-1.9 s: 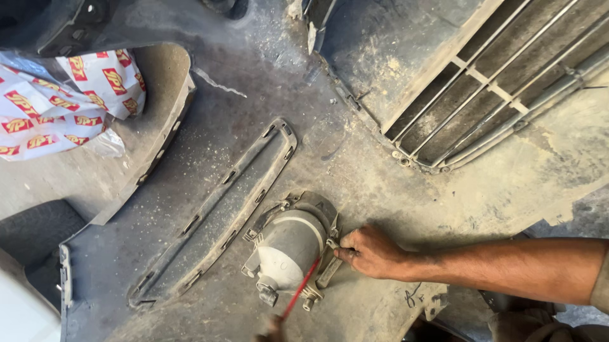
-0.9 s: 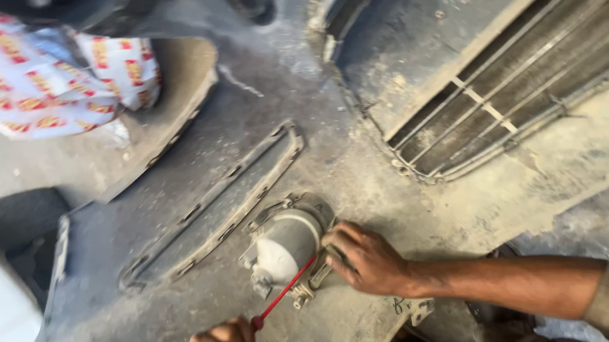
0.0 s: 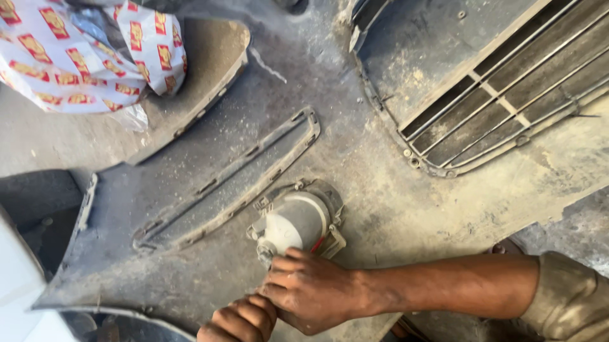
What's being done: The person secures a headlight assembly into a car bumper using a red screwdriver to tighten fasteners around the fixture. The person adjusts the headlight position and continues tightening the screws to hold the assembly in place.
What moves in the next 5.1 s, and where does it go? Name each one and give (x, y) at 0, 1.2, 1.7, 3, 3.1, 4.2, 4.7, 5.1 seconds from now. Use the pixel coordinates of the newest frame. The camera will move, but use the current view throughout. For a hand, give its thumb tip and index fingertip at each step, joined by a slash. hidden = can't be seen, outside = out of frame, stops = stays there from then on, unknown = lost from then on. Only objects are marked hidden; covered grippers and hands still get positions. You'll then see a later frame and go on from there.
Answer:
red screwdriver: (271, 294) (261, 310) (262, 312) (283, 299) (276, 312) (275, 310) (274, 301) (276, 299)
left hand: (250, 292)/(235, 307) (250, 307)/(230, 316) (246, 301)/(228, 309) (259, 303)/(243, 314) (257, 303)/(242, 314) (252, 299)/(237, 313) (243, 332)/(247, 341) (225, 317)/(229, 336)
right hand: (277, 308)/(276, 298) (271, 305)/(279, 304) (273, 310)/(273, 300) (278, 324)/(269, 300) (278, 323)/(265, 299) (280, 306)/(261, 286) (283, 298)/(266, 281) (284, 294)/(270, 283)

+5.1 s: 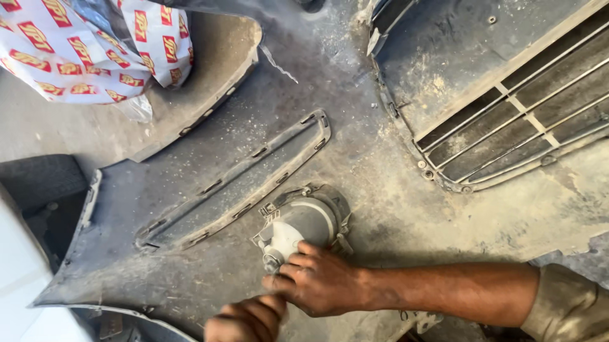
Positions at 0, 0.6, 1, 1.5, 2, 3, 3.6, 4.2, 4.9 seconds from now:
red screwdriver: (278, 298) (283, 299) (280, 321) (261, 313) (305, 253) (253, 190) (250, 200) (248, 205) (200, 239)
left hand: (226, 315)/(230, 334) (245, 325)/(259, 338) (280, 320)/(268, 316) (214, 325)/(249, 274) (296, 191)/(296, 174) (294, 180)/(296, 168) (291, 177)/(291, 164) (290, 180)/(290, 167) (187, 262)/(178, 259)
right hand: (286, 294)/(272, 282) (290, 292)/(277, 281) (287, 339)/(281, 325) (279, 299)/(283, 296) (302, 261)/(299, 253) (250, 193)/(245, 184) (249, 206)/(243, 199) (247, 211)/(239, 202) (234, 225)/(217, 221)

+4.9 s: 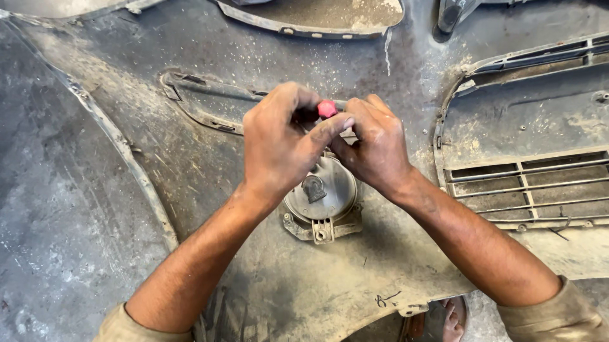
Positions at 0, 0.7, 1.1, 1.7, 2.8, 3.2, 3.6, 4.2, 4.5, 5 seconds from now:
red screwdriver: (327, 112) hidden hidden (346, 142) (358, 136) (362, 134) (360, 132) (358, 128) (356, 126) (361, 130)
left hand: (351, 116)/(318, 107) (389, 149)/(382, 115) (388, 119)/(397, 120) (379, 137)/(360, 121) (392, 98)/(384, 135) (395, 123)/(376, 115) (394, 131)/(382, 122) (398, 115)/(397, 135) (383, 115)/(366, 95) (367, 89)/(388, 98)
right hand: (329, 129)/(335, 114) (346, 134)/(346, 135) (346, 165)/(348, 151) (341, 160)/(338, 150) (355, 151)/(354, 133) (355, 151)/(352, 139) (361, 150)/(361, 145) (353, 157)/(352, 149) (351, 143)/(351, 150) (356, 148)/(359, 137)

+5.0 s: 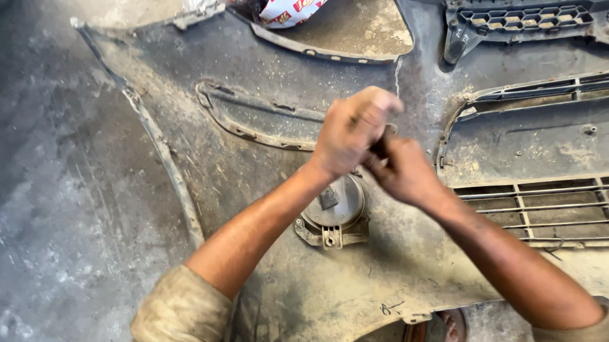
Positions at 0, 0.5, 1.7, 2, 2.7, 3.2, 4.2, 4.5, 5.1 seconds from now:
red screwdriver: (371, 139) (375, 142) (385, 123) (387, 126) (383, 121) (388, 122) (367, 140) (359, 152) (372, 154)
left hand: (384, 101)/(398, 113) (356, 94)/(342, 81) (361, 124)/(359, 125) (357, 132)/(358, 129) (356, 129)/(356, 127) (352, 132)/(352, 128) (349, 149)/(348, 146) (342, 160)/(341, 156) (342, 166)/(339, 161)
right hand: (363, 157)/(365, 148) (393, 143)/(372, 137) (398, 120)/(403, 106) (394, 126)/(412, 119) (389, 125)/(384, 112) (392, 120)/(407, 115) (385, 128)/(391, 123) (353, 142)/(356, 138) (371, 143)/(373, 139)

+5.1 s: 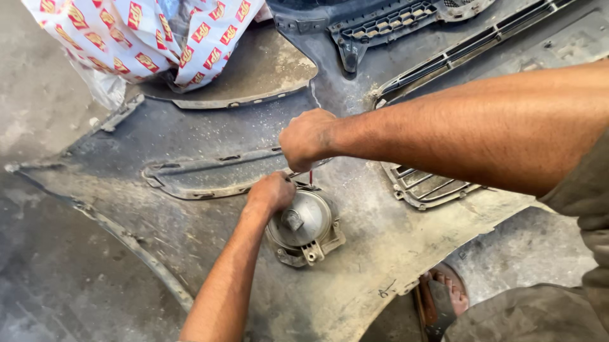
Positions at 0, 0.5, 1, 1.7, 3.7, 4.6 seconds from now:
red screwdriver: (310, 169) hidden hidden (298, 171) hidden hidden
dusty car bumper: (360, 181) (360, 181) (360, 181) (360, 181) (313, 179) (270, 209)
round gray headlight assembly: (301, 221) (301, 221) (301, 221) (301, 221) (248, 241) (236, 218)
left hand: (290, 185)/(286, 180) (288, 184)/(284, 183) (291, 176)/(289, 178) (291, 177)/(289, 179) (290, 135)/(262, 127) (190, 280)/(169, 218)
right hand: (305, 161)/(306, 156) (316, 162)/(321, 159) (297, 170)/(299, 160) (295, 165)/(289, 160) unknown

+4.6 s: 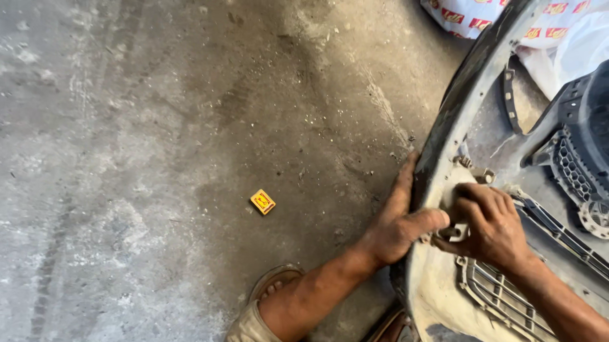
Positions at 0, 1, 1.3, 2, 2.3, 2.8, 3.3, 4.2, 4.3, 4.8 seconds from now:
dusty car bumper: (481, 223) (494, 229) (493, 228) (490, 226) (479, 226) (476, 230) (483, 229) (493, 230) (492, 230) (485, 249)
round gray headlight assembly: (462, 204) (451, 225) (443, 227) (438, 241) (425, 233) (420, 230) (424, 231) (430, 232) stops
left hand: (437, 216)/(421, 149) (401, 287)/(394, 204) (392, 292)/(385, 209) (394, 294)/(379, 222) (388, 289)/(375, 214) (378, 282)/(371, 208) (383, 282)/(376, 208) (384, 288)/(379, 211) (383, 288)/(380, 211) (340, 277)/(369, 265)
right hand: (435, 240)/(456, 195) (412, 260)/(422, 238) (408, 264)/(415, 244) (454, 265)/(478, 236) (440, 237)/(439, 211) (437, 237)/(434, 211) (443, 238)/(438, 212) (450, 237)/(443, 213) (451, 238)/(445, 213) (447, 229)/(441, 205)

